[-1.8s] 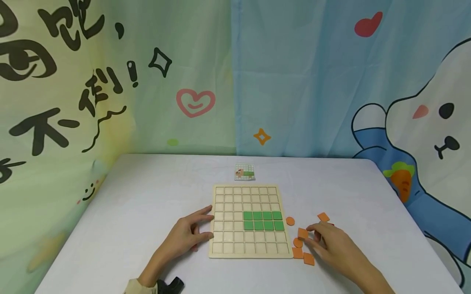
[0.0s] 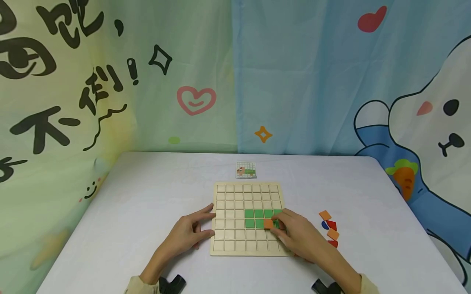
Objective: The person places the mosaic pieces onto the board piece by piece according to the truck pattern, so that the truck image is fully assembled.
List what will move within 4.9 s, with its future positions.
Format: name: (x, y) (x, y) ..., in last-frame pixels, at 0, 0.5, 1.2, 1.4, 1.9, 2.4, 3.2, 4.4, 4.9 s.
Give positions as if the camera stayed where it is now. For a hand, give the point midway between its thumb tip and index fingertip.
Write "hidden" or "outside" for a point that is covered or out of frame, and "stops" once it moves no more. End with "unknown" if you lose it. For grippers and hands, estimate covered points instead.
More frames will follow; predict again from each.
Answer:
orange square tile: (269, 223) (259, 224) (246, 223) (244, 223) (240, 223) stops
right hand: (276, 224) (266, 224) (255, 222) (253, 222) (249, 222) (248, 221) (254, 221) (320, 214) (328, 215)

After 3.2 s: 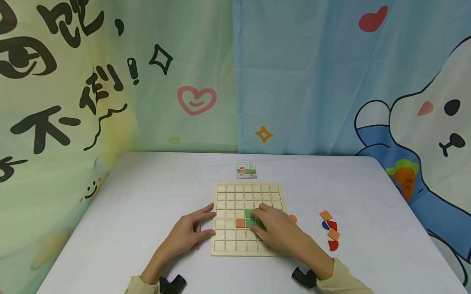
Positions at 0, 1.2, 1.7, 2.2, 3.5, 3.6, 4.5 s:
orange square tile: (325, 215) (325, 215) (326, 216) (321, 217) (317, 214) (314, 214) (286, 219)
right hand: (255, 221) (320, 214) (329, 215) (322, 216) (322, 216) (319, 215) (291, 220)

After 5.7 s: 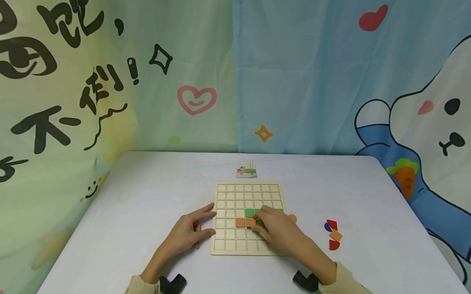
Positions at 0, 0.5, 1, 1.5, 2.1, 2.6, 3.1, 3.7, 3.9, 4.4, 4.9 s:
orange square tile: (251, 222) (243, 223) (238, 223) (234, 221) (231, 222) stops
right hand: (258, 222) (251, 223) (246, 222) (241, 219) (239, 221) (238, 220) (238, 221) (254, 220) (266, 222) (298, 232) (311, 253)

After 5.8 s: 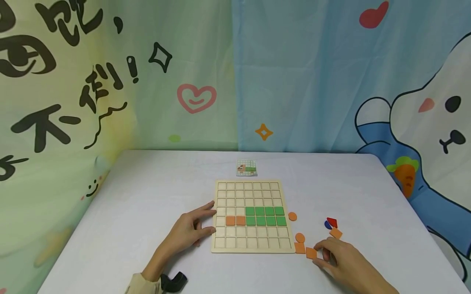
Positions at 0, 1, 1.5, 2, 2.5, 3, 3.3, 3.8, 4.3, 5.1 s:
orange square tile: (311, 253) (304, 245) (292, 238) (281, 233) (269, 230) (257, 228) (250, 227) (239, 224) (227, 221) (221, 220)
right hand: (315, 254) (309, 246) (298, 239) (286, 233) (276, 230) (265, 228) (257, 227) (246, 224) (235, 220) (229, 218)

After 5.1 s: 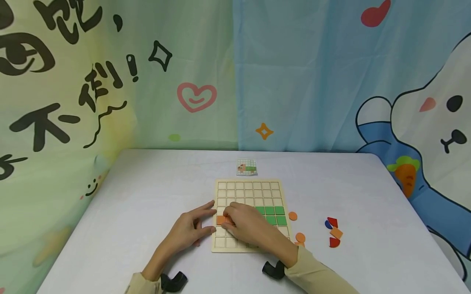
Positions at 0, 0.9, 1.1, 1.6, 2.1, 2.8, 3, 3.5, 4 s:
right hand: (229, 218) (233, 218) (239, 217) (273, 218) (301, 232) (306, 247) stops

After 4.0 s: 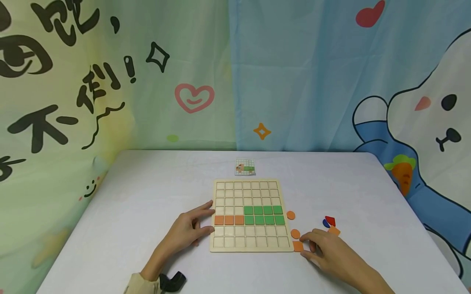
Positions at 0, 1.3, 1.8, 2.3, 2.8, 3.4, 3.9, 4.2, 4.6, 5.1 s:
orange square tile: (298, 246) (296, 240) (287, 233) (273, 227) (262, 222) (251, 217) (243, 212) (241, 210) stops
right hand: (303, 247) (301, 239) (292, 233) (279, 227) (270, 223) (259, 216) (250, 212) (249, 210) stops

